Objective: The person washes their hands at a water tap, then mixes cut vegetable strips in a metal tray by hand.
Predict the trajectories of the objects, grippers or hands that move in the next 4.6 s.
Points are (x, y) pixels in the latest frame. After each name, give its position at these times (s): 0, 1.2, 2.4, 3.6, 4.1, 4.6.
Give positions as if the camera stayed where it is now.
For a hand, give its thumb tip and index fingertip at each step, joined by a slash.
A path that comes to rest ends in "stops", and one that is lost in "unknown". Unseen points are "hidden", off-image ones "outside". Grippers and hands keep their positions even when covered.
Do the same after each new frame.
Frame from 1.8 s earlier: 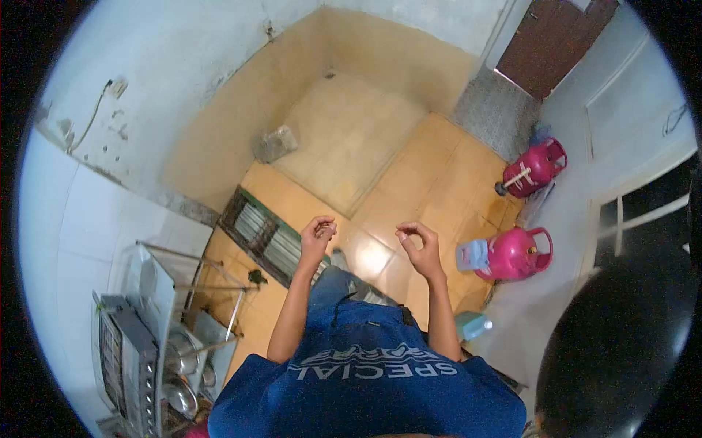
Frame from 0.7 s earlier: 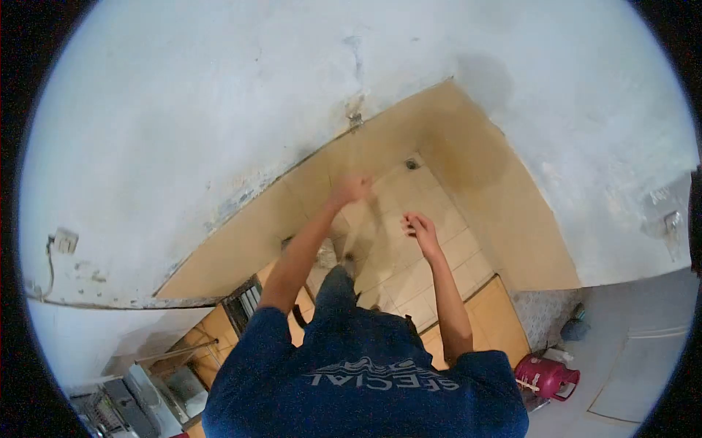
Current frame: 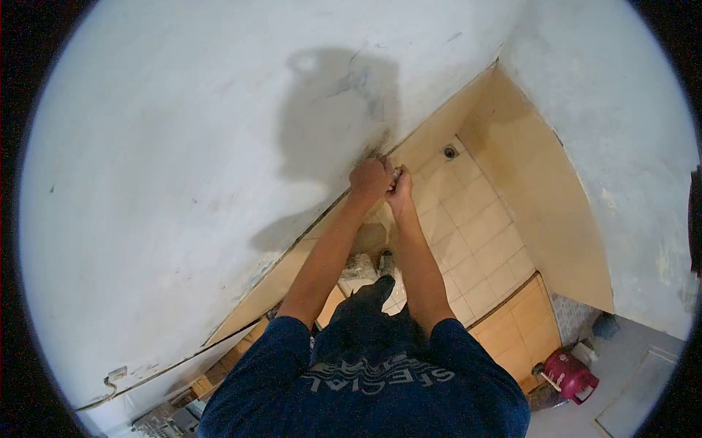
left hand: (386, 163)/(378, 170) (394, 168)/(400, 174) (391, 166)/(394, 166) (410, 211)/(421, 203) outside/(457, 425) outside
right hand: (404, 163)/(395, 170) (411, 172)/(406, 165) (402, 177)/(393, 168) (396, 222)/(403, 204) (473, 432)/(473, 404) outside

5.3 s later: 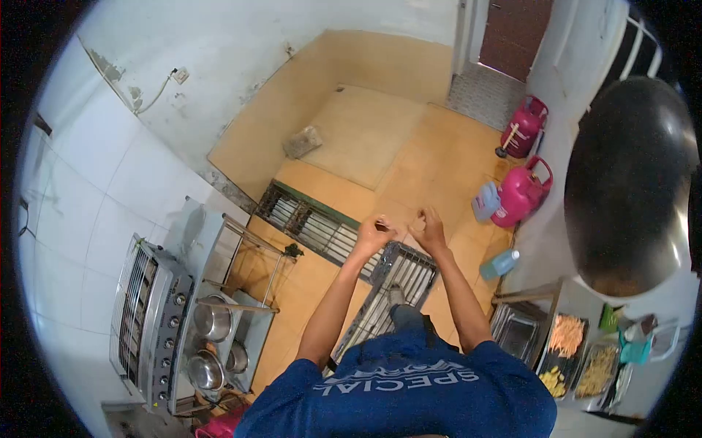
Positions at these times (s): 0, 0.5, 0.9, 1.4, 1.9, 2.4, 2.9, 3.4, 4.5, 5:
left hand: (393, 227)/(388, 226) (387, 360)/(381, 347) (454, 404)/(452, 396) (563, 414)/(564, 408) (584, 384)/(599, 362) (601, 378)/(609, 364) (584, 381)/(594, 366) (591, 372)/(601, 352) (603, 378)/(609, 364) (605, 365)/(601, 360)
right hand: (415, 222)/(417, 214) (396, 382)/(391, 365) outside/(481, 433) (576, 420)/(577, 411) (592, 381)/(602, 360) (609, 381)/(614, 367) (593, 381)/(598, 365) (596, 370)/(604, 352) (611, 379)/(620, 362) (603, 372)/(608, 358)

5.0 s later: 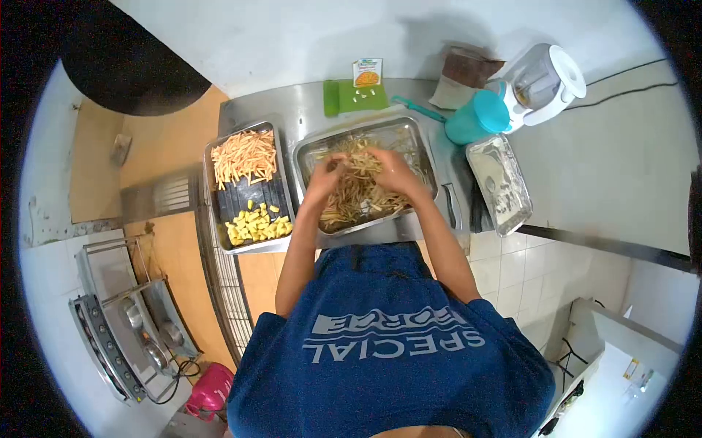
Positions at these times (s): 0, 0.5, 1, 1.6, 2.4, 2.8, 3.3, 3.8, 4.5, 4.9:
left hand: (349, 163)/(348, 158) (359, 171)/(343, 155) (348, 186)/(340, 163) (355, 217)/(349, 175) (343, 185)/(349, 158) (351, 174)/(348, 164) (341, 189)/(356, 161) (355, 196)/(352, 160) (355, 180)/(348, 163) (356, 187)/(354, 162)
right hand: (377, 174)/(363, 149) (363, 184)/(356, 157) (375, 158)/(367, 136) (383, 191)/(377, 164) (388, 163)/(379, 146) (379, 158)/(380, 140) (379, 179)/(369, 154) (368, 193)/(361, 161) (376, 175)/(373, 158) (375, 185)/(374, 165)

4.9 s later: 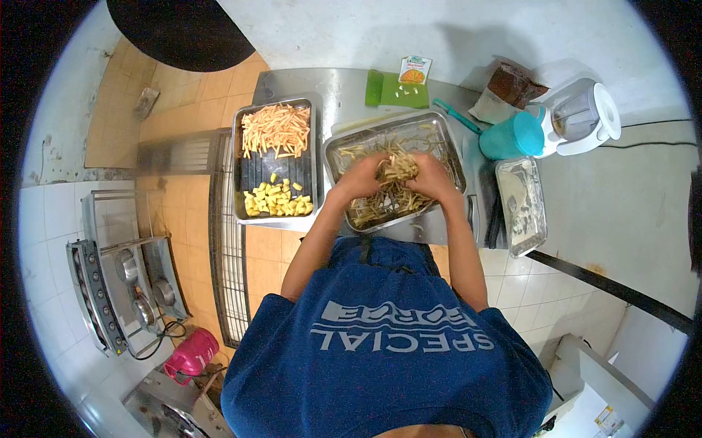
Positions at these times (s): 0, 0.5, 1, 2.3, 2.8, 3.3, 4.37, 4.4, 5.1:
left hand: (386, 181)/(388, 156) (386, 189)/(393, 153) (375, 172)/(385, 147) (393, 180)/(389, 151) (378, 162)/(375, 141) (374, 159)/(381, 142) (392, 199)/(392, 187) (394, 201)/(394, 192) (364, 220)/(366, 207)
right hand: (404, 182)/(407, 162) (403, 192)/(398, 157) (428, 169)/(415, 143) (395, 170)/(391, 147) (412, 152)/(402, 137) (402, 158)/(389, 146) (418, 194)/(419, 188) (418, 198)/(419, 194) (420, 219)/(422, 215)

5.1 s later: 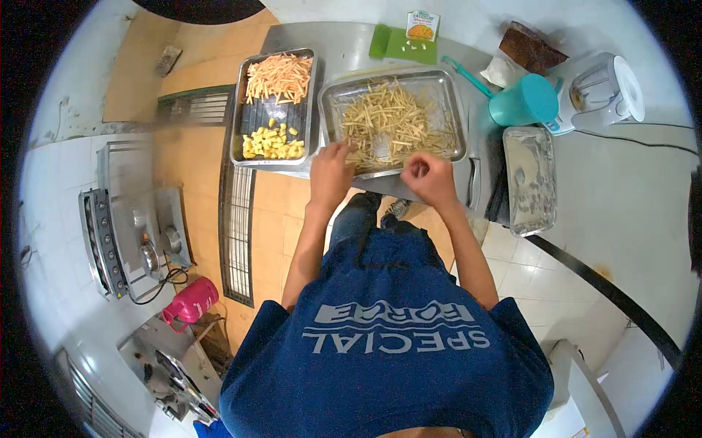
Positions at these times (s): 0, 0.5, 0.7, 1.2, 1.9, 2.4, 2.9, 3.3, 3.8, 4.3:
left hand: (349, 164)/(352, 152) (354, 153)/(371, 123) (364, 141)/(373, 114) (360, 123)/(370, 100) (381, 112)/(389, 90) (382, 120)/(383, 94) (368, 120)/(379, 88) (388, 126)/(391, 93) (370, 110)/(364, 86) (368, 114)/(362, 90)
right hand: (407, 170)/(410, 165) (408, 155)/(397, 123) (394, 137)/(387, 114) (409, 120)/(409, 87) (409, 117)/(402, 83) (393, 123)/(389, 95) (425, 114)/(423, 86) (405, 115)/(395, 98) (413, 112)/(403, 100) (409, 110)/(408, 97)

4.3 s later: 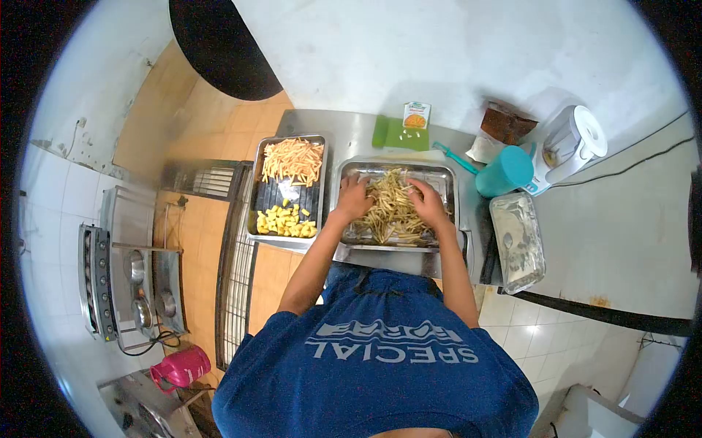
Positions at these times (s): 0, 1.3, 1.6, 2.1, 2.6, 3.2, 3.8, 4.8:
left hand: (372, 198)/(366, 176) (384, 217)/(381, 188) (381, 205)/(379, 181) (391, 200)/(384, 173) (383, 199)/(379, 175) (389, 198)/(393, 182) (383, 218)/(388, 192) (390, 187)/(405, 190)
right hand: (409, 193)/(407, 181) (402, 215)/(403, 185) (403, 207)/(401, 184) (395, 199)/(402, 185) (397, 204)/(403, 179) (408, 202)/(403, 179) (405, 222)/(401, 199) (412, 205)/(404, 184)

